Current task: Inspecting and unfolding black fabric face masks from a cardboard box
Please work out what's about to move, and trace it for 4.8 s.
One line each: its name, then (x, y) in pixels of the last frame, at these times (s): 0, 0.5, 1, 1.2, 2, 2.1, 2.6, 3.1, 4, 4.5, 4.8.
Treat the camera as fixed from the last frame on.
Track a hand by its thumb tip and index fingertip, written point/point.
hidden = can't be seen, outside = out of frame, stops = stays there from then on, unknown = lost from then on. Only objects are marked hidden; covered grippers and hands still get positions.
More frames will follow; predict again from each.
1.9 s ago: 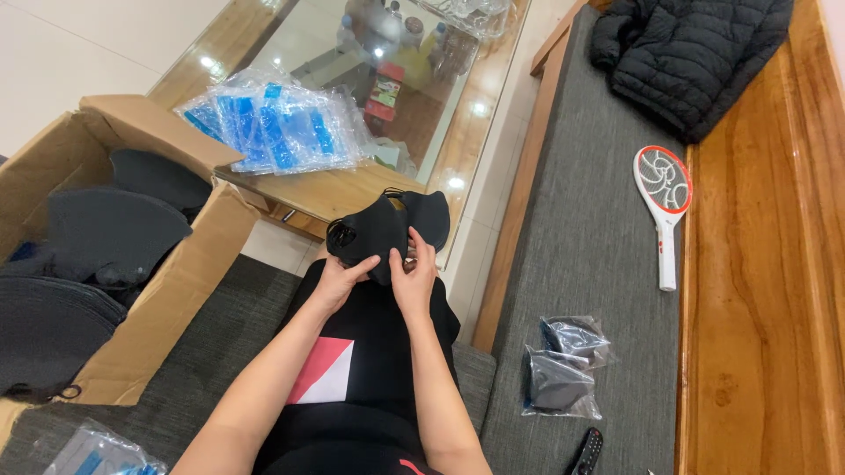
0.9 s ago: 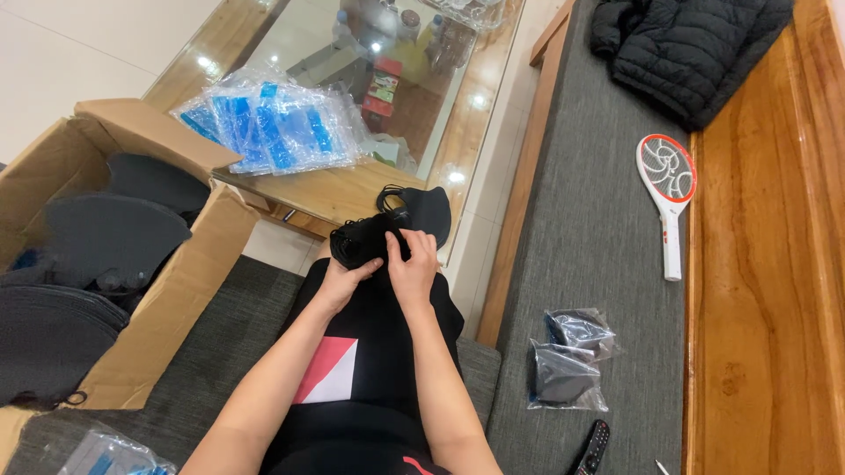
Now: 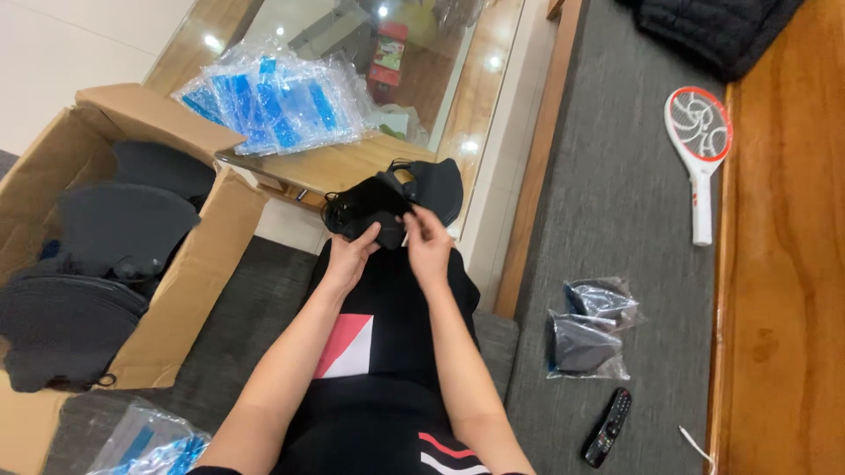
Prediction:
stack of black face masks: (362, 211) (361, 207) (365, 208) (370, 210) (358, 240) (364, 242) (388, 231) (383, 238) (352, 222) (322, 210) (331, 210)
black fabric face mask: (383, 208) (434, 184) (434, 185) (437, 184) (432, 182) (432, 182) (432, 182) (432, 182) (432, 182) hidden hidden
black fabric face mask: hidden hidden hidden hidden hidden hidden hidden hidden (368, 212) (424, 175) (431, 185)
left hand: (384, 222)/(363, 204) (370, 220)/(357, 204) (376, 221)/(362, 203) (381, 222)/(363, 202) (366, 250)/(360, 238) (370, 252)/(366, 241) (401, 248)/(395, 240) (395, 253)/(388, 239) (371, 237)/(354, 222) (339, 223)/(328, 219) (348, 221)/(335, 217)
right hand: (405, 215)/(408, 206) (442, 210)/(443, 207) (445, 213)/(458, 205) (443, 215)/(456, 204) (440, 228)/(438, 223) (427, 236)/(430, 230) (404, 246)/(431, 214) (411, 220)/(416, 200) (388, 225)/(389, 214) (434, 206)/(437, 199) (441, 211)/(450, 205)

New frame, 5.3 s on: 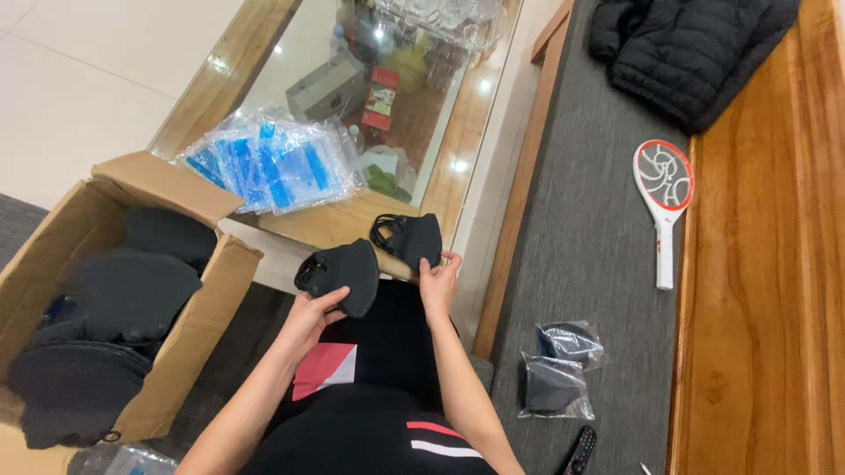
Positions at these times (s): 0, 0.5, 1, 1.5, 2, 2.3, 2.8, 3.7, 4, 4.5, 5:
stack of black face masks: (339, 274) (361, 277) (362, 284) (357, 288) (342, 266) (342, 267) (315, 262) (338, 271) (339, 271) (352, 275) (364, 279)
black fabric face mask: hidden hidden hidden hidden (356, 270) (358, 274) (406, 233) (416, 240) (417, 238) stops
left hand: (353, 287)/(345, 277) (375, 288)/(365, 284) (376, 300)/(366, 285) (372, 300)/(363, 287) (360, 282)/(354, 275) (362, 287)/(350, 272) (332, 276)/(320, 270) (356, 284)/(345, 274) (357, 281)/(343, 273) (366, 282)/(358, 275) (376, 293)/(362, 289)
right hand: (425, 260)/(442, 256) (381, 276)/(396, 252) (392, 268)/(398, 245) (381, 271)/(381, 264) (370, 291)/(369, 282) (376, 285)/(373, 275) (418, 257)/(418, 254) (424, 262)/(437, 256) (427, 263)/(438, 252) (401, 261)/(414, 247) (383, 275)/(399, 243)

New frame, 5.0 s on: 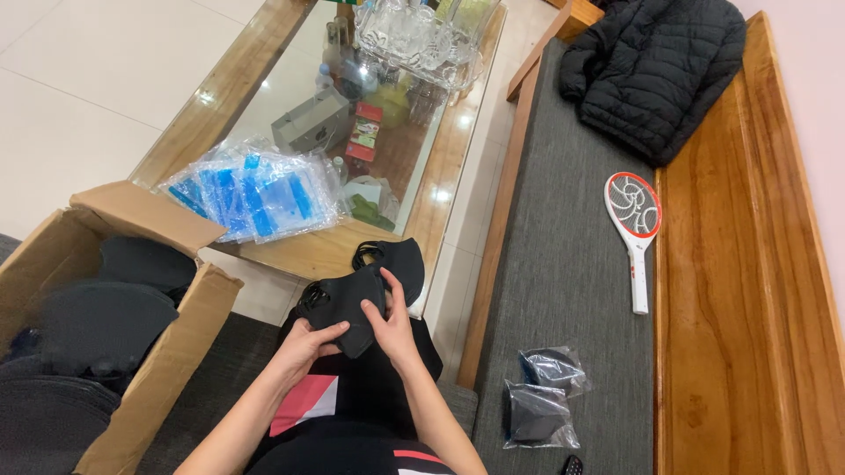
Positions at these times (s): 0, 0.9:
right hand: (362, 303)/(378, 270) (370, 296)/(373, 289)

